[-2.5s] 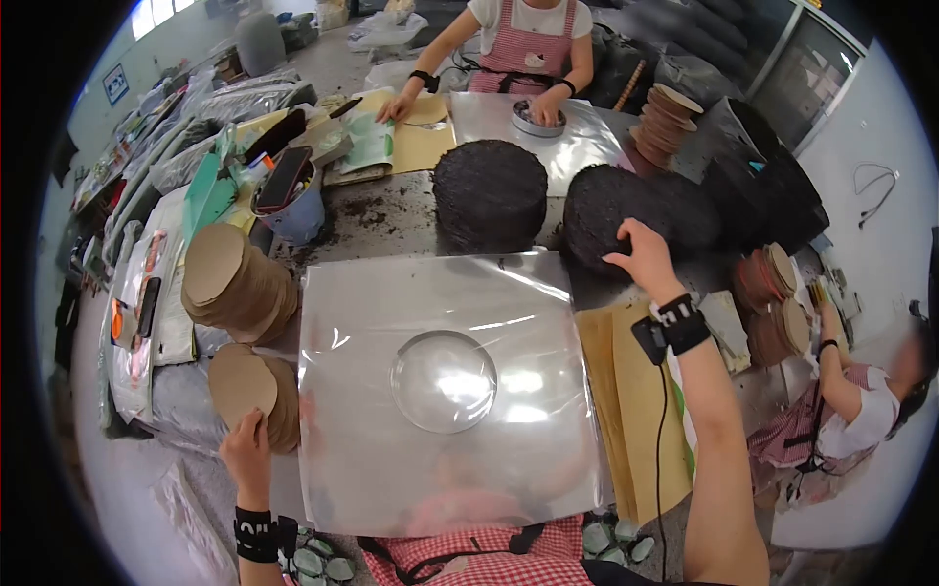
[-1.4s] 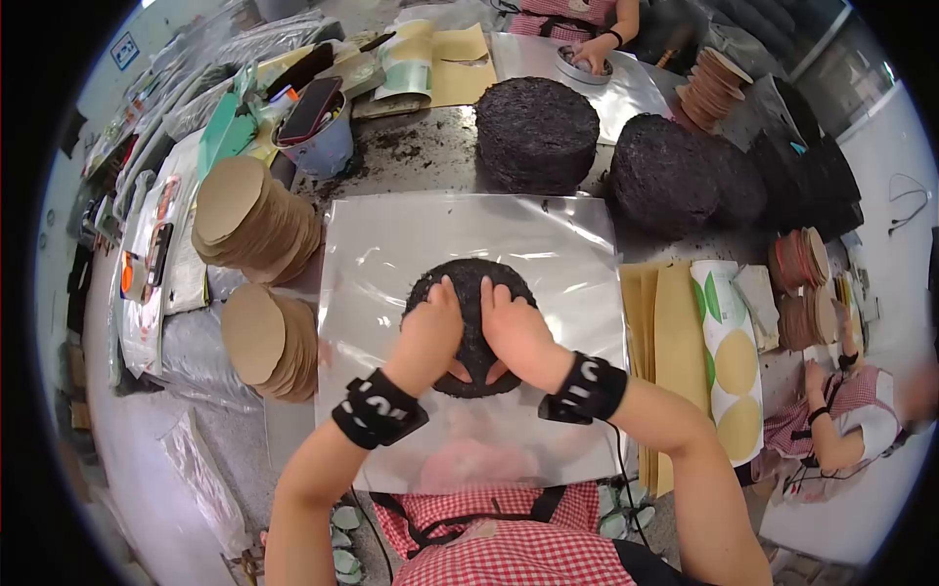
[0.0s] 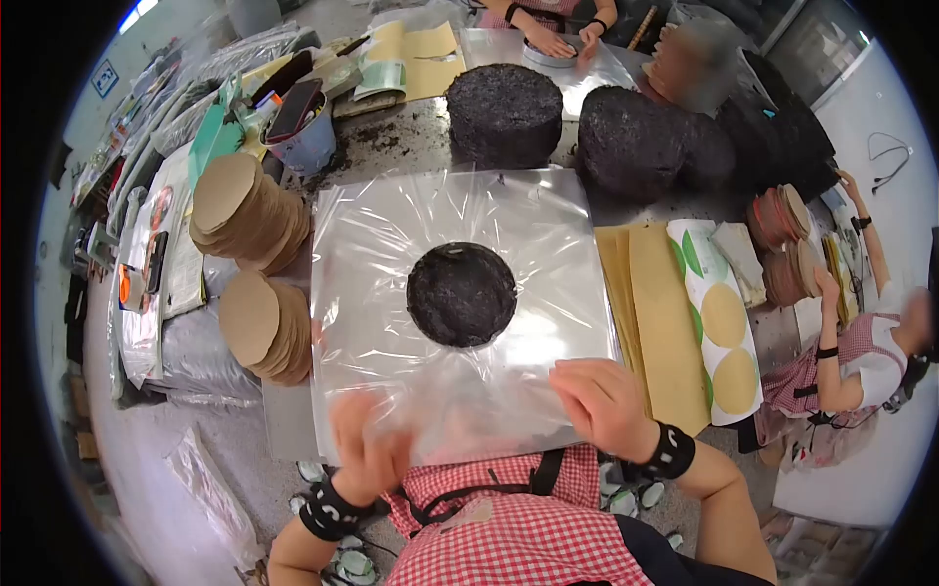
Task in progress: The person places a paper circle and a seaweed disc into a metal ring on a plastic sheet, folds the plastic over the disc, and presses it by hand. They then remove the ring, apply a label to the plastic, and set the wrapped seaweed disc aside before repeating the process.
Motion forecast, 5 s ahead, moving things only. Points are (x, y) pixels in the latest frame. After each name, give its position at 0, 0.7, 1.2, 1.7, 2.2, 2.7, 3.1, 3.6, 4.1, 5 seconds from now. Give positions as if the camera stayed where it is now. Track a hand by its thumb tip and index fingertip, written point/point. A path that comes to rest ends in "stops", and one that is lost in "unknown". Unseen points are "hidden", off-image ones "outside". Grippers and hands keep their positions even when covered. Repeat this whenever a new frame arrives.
dark seaweed disc: (461, 294) (461, 294) (460, 292) (465, 298) (467, 302) (470, 311) stops
clear plastic sheet: (461, 311) (465, 297) (452, 269) (470, 282) (467, 302) (470, 311) stops
round green and white label: (695, 249) (695, 249) (695, 249) (695, 249) (695, 249) (695, 249) (700, 250) (703, 247) (798, 217) (466, 303)
left hand: (421, 449)/(412, 445) (489, 337)/(459, 307) (449, 317)/(414, 283) (478, 301)/(449, 268) (475, 324)/(465, 285) (493, 337)/(478, 280) (495, 339)/(479, 281) (496, 340)/(480, 282) (496, 335)/(481, 280) (432, 332)/(424, 299)
right hand: (552, 410)/(545, 392) (518, 466)/(508, 433) (465, 287)/(460, 254) (502, 214)/(483, 215) (471, 311)/(468, 290) (564, 286)/(565, 282) (683, 264)/(691, 261) (678, 254)/(691, 246) (799, 231)/(795, 223) (451, 337)/(439, 289)

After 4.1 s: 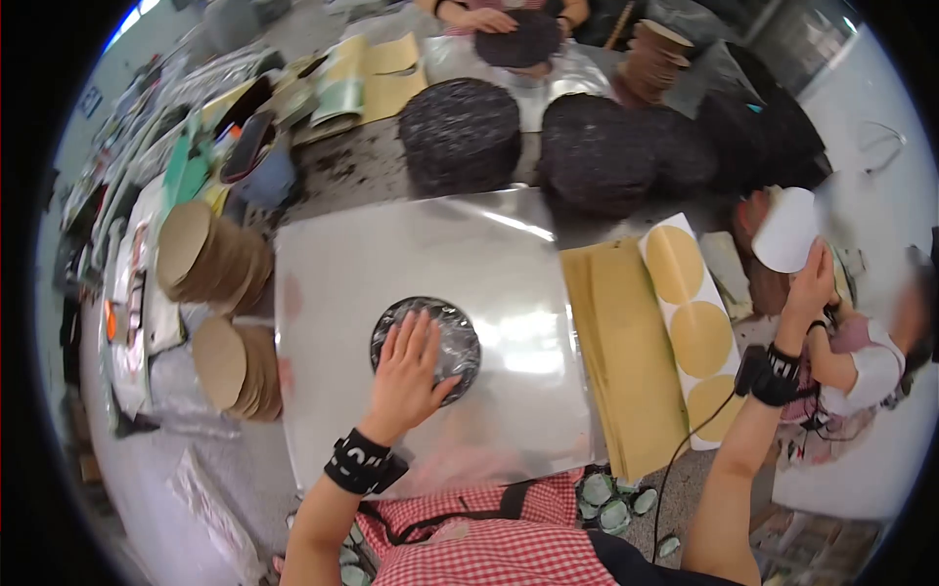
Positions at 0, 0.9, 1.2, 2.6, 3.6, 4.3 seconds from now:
metal ring: (425, 352) (425, 352) (461, 372) (401, 347) stops
dark seaweed disc: (597, 141) (597, 141) (597, 141) (597, 141) (632, 117) (400, 338)
brown paper circle: (219, 362) (219, 362) (219, 362) (219, 362) (244, 353) hidden
round green and white label: (786, 230) (414, 350) (420, 351) hidden hidden hidden
left hand: (452, 377)/(433, 322) (387, 377)/(377, 344) (412, 389)/(404, 350) (312, 441)/(307, 426) (249, 392)/(247, 373) (400, 384)/(366, 317)
right hand: (787, 246)/(783, 237) (405, 383)/(389, 334) (413, 389)/(388, 344) (476, 453)/(463, 429) (699, 148)/(689, 130) (421, 362)/(418, 275)

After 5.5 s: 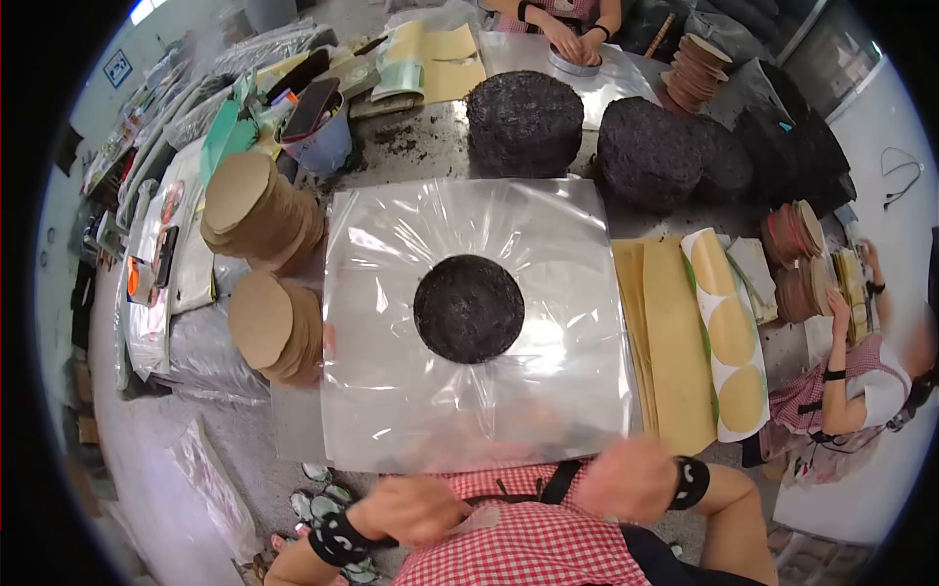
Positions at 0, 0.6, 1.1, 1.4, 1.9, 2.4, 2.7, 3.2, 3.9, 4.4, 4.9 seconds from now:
clear plastic sheet: (469, 318) (467, 295) (452, 291) (464, 310) (468, 320) stops
left hand: (447, 518)/(455, 506) (476, 342)/(460, 320) (463, 312)/(438, 274) (474, 311)/(455, 265) (462, 350)/(454, 321) (496, 347)/(479, 300) (496, 348)/(486, 299) (493, 348)/(488, 298) (491, 345)/(490, 296) (490, 346)/(489, 297) (490, 343)/(481, 295)
right hand: (592, 505)/(589, 497) (524, 300)/(566, 256) (472, 320)/(472, 311) (470, 330)/(464, 315) (487, 273)/(479, 278) (535, 331)/(535, 320) (741, 320)/(750, 345) (722, 412)/(731, 402) (725, 411)/(731, 404) (730, 403)/(735, 404) (743, 376)/(759, 370)

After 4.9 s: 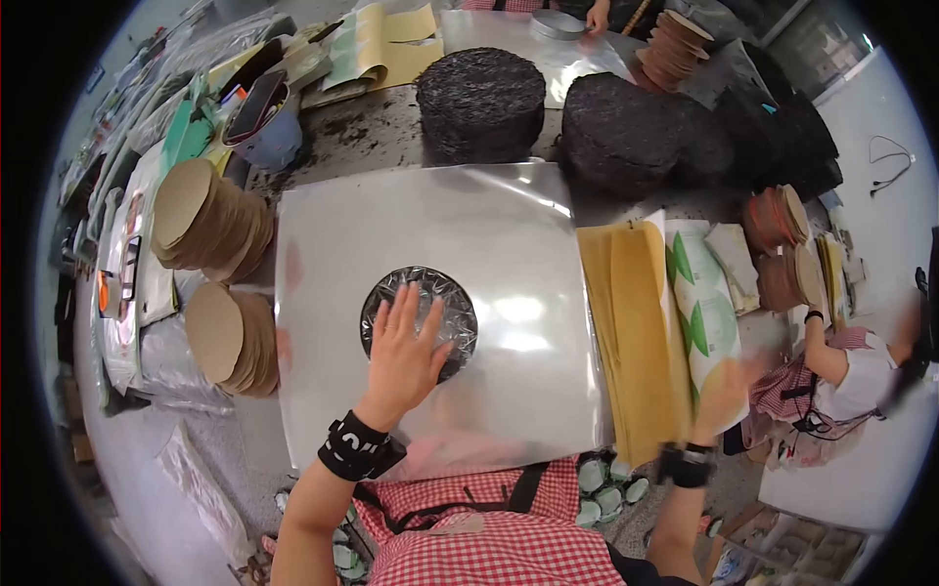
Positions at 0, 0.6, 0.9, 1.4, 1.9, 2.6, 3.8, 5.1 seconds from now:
metal ring: (420, 324) (420, 324) (420, 324) (420, 324) (420, 324) (426, 347) (420, 308) (420, 308)
round green and white label: (719, 384) (382, 343) (489, 283) (408, 326) (414, 327) (275, 574) hidden hidden
left hand: (443, 350)/(431, 299) (443, 350)/(422, 298) (446, 346)/(420, 296) (443, 349)/(436, 311) (366, 346)/(354, 317) (370, 423)/(359, 407) (306, 406)/(290, 377) (222, 367)/(222, 359)
right hand: (722, 376)/(738, 370) (443, 369)/(430, 324) (479, 353)/(469, 332) (420, 374)/(421, 319) (388, 361)/(373, 309) (439, 378)/(438, 344) (463, 404)/(462, 365) (622, 140)/(622, 129)

